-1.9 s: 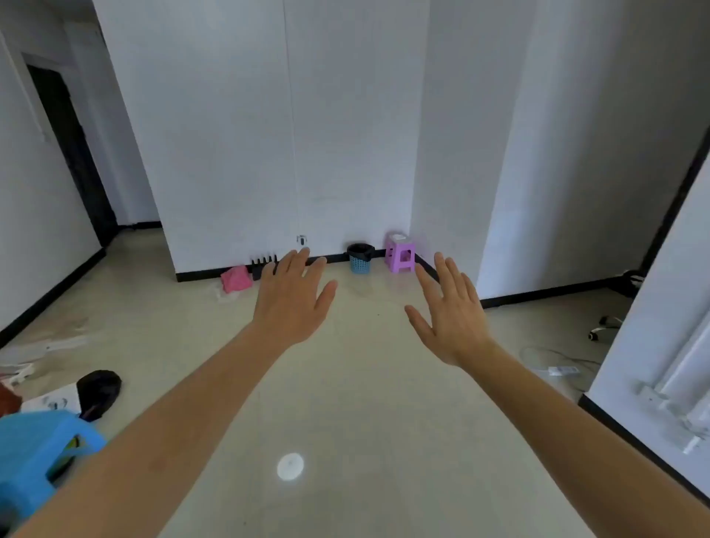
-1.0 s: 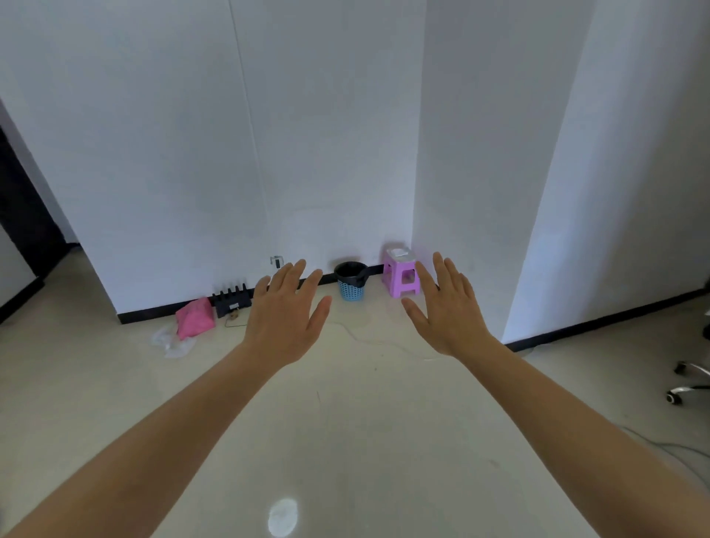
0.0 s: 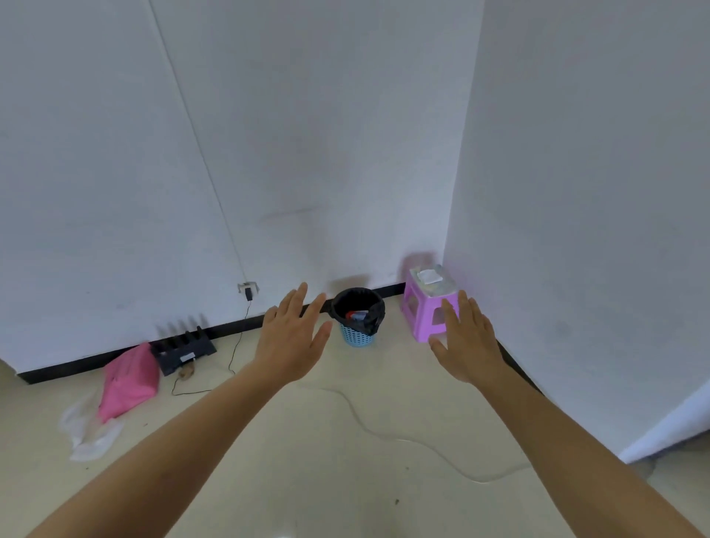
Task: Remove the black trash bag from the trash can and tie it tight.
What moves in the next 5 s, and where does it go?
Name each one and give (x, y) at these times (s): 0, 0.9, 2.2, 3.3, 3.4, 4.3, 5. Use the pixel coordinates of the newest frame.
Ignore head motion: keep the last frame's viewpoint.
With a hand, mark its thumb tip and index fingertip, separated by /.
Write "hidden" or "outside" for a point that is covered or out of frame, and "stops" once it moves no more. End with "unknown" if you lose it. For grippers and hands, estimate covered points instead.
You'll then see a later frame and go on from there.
black trash bag: (358, 310) (358, 310) (358, 310) (357, 294) stops
left hand: (327, 320)/(320, 290) (340, 195)/(336, 193) (332, 298)/(326, 302) (329, 287)/(329, 289) (338, 283)/(338, 284) (346, 274)/(346, 270) (348, 291)/(333, 285)
right hand: (433, 335)/(448, 295) (382, 217)/(391, 206) (371, 305)/(387, 310) (377, 304)/(379, 304) (377, 304)/(379, 303) (378, 274)/(376, 274) (366, 289)/(387, 284)

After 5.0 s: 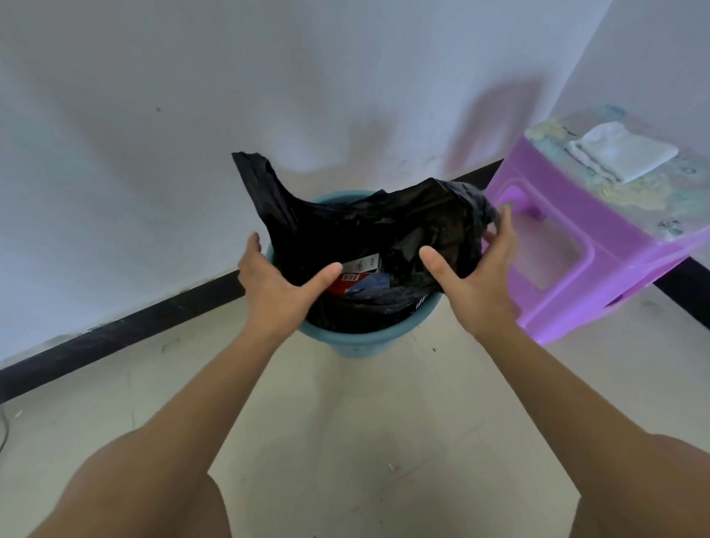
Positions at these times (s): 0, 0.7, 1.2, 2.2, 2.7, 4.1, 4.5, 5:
black trash bag: (372, 250) (350, 258) (348, 269) (346, 305) (350, 308) (350, 318) (358, 319) (354, 322)
left hand: (336, 264)/(264, 235) (301, 231)/(301, 236) (259, 188)/(266, 209) (317, 237)/(304, 247) (298, 248)/(299, 249) (342, 266)/(317, 292) (338, 267)/(340, 292) (330, 266)/(348, 268)
right hand: (421, 248)/(497, 209) (352, 256)/(380, 228) (373, 225)/(381, 207) (366, 294)/(393, 311) (388, 242)/(381, 268) (353, 310)/(368, 325) (392, 230)/(379, 231) (389, 224)/(388, 226)

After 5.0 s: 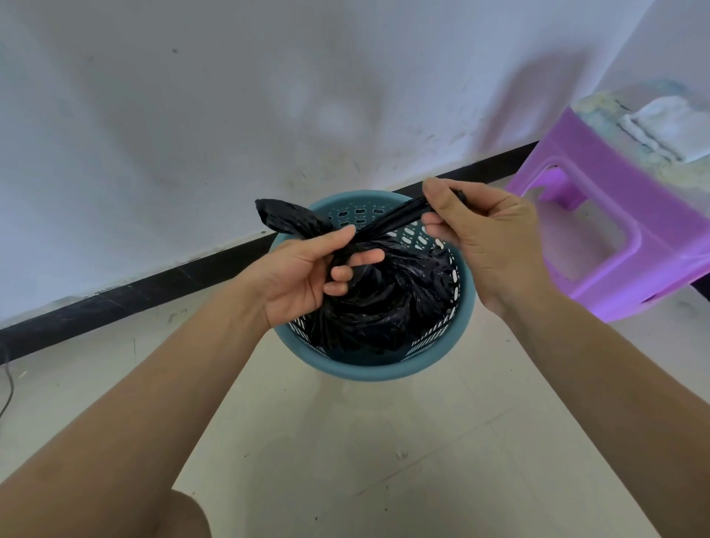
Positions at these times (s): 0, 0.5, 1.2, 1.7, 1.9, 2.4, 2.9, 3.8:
black trash bag: (375, 297) (367, 290) (359, 298) (365, 303) (372, 304) (366, 294) (361, 304) (368, 307)
left hand: (354, 231)/(373, 236) (346, 247)/(321, 234) (345, 247)/(328, 233) (330, 251)/(305, 229) (342, 264)/(327, 240) (337, 217)/(332, 216) (324, 221)/(333, 229) (333, 249)/(334, 214)
right hand: (426, 184)/(424, 188) (394, 239)/(395, 229) (372, 260)/(372, 255) (382, 227)/(360, 248) (394, 200)/(373, 212) (433, 192)/(402, 198) (423, 203)/(408, 217) (413, 188)/(434, 207)

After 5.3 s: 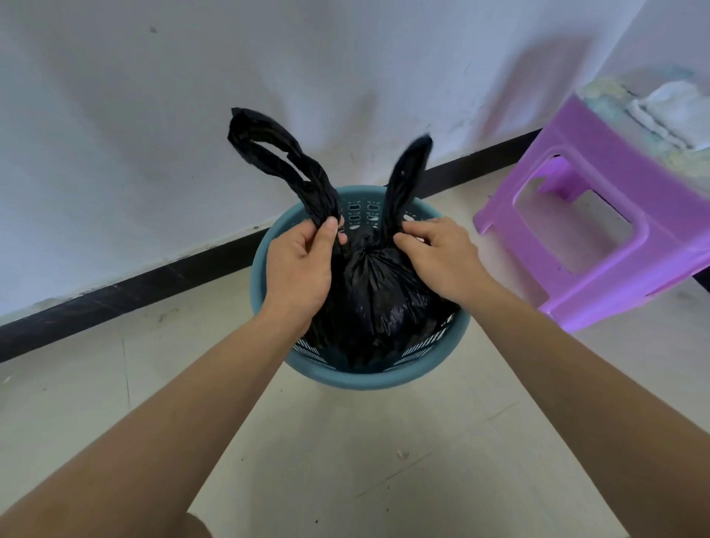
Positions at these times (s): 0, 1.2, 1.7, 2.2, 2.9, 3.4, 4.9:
black trash bag: (372, 300) (371, 305) (363, 308) (367, 307) (372, 316) (375, 312) (369, 320)
left hand: (330, 219)/(349, 226) (344, 260)/(351, 252) (320, 212)/(319, 237) (347, 237)/(351, 239) (335, 216)/(362, 218) (348, 248)/(335, 242) (351, 273)/(316, 259)
right hand: (398, 230)/(388, 233) (370, 246)/(357, 244) (359, 259)/(361, 259) (359, 255)/(359, 256) (389, 211)/(377, 215) (391, 182)/(392, 204) (373, 293)/(363, 260)

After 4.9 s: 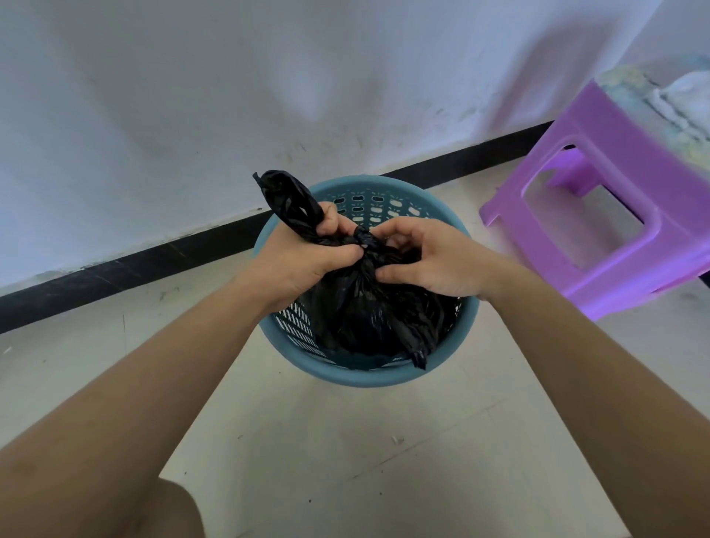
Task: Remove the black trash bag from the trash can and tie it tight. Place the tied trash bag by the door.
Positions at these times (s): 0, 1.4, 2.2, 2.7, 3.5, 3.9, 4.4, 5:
black trash bag: (372, 302) (369, 289) (364, 301) (371, 291) (367, 294) (368, 291) (430, 8) hidden
left hand: (356, 253)/(320, 236) (354, 225)/(364, 197) (366, 251)/(357, 225) (320, 181)/(335, 188) (348, 231)/(319, 183) (337, 244)/(338, 211) outside unknown
right hand: (377, 275)/(367, 241) (371, 247)/(378, 238) (385, 253)/(377, 226) (404, 232)/(411, 229) (404, 247)/(413, 247) (401, 250)/(406, 244) outside unknown

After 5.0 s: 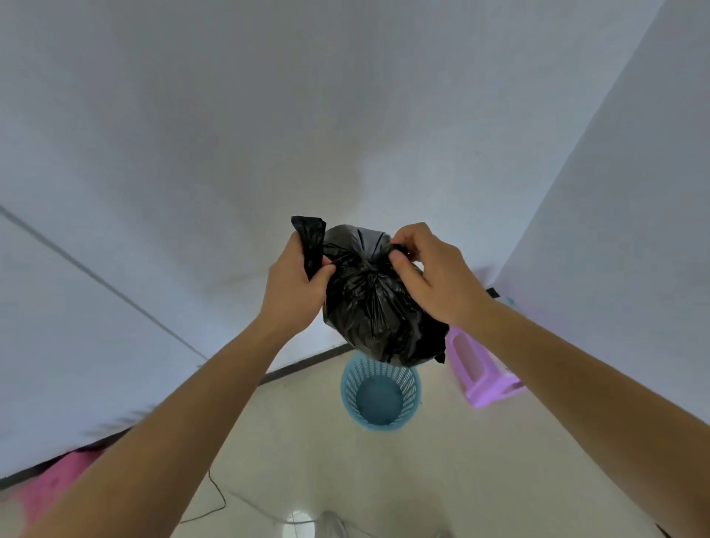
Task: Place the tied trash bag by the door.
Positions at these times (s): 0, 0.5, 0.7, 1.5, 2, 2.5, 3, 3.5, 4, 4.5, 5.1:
black trash bag: (377, 297) (141, 456) outside outside hidden hidden outside outside outside outside outside
left hand: (329, 265)/(324, 251) (38, 466)/outside outside unknown
right hand: (395, 255)/(393, 244) (127, 403)/(121, 389) outside unknown

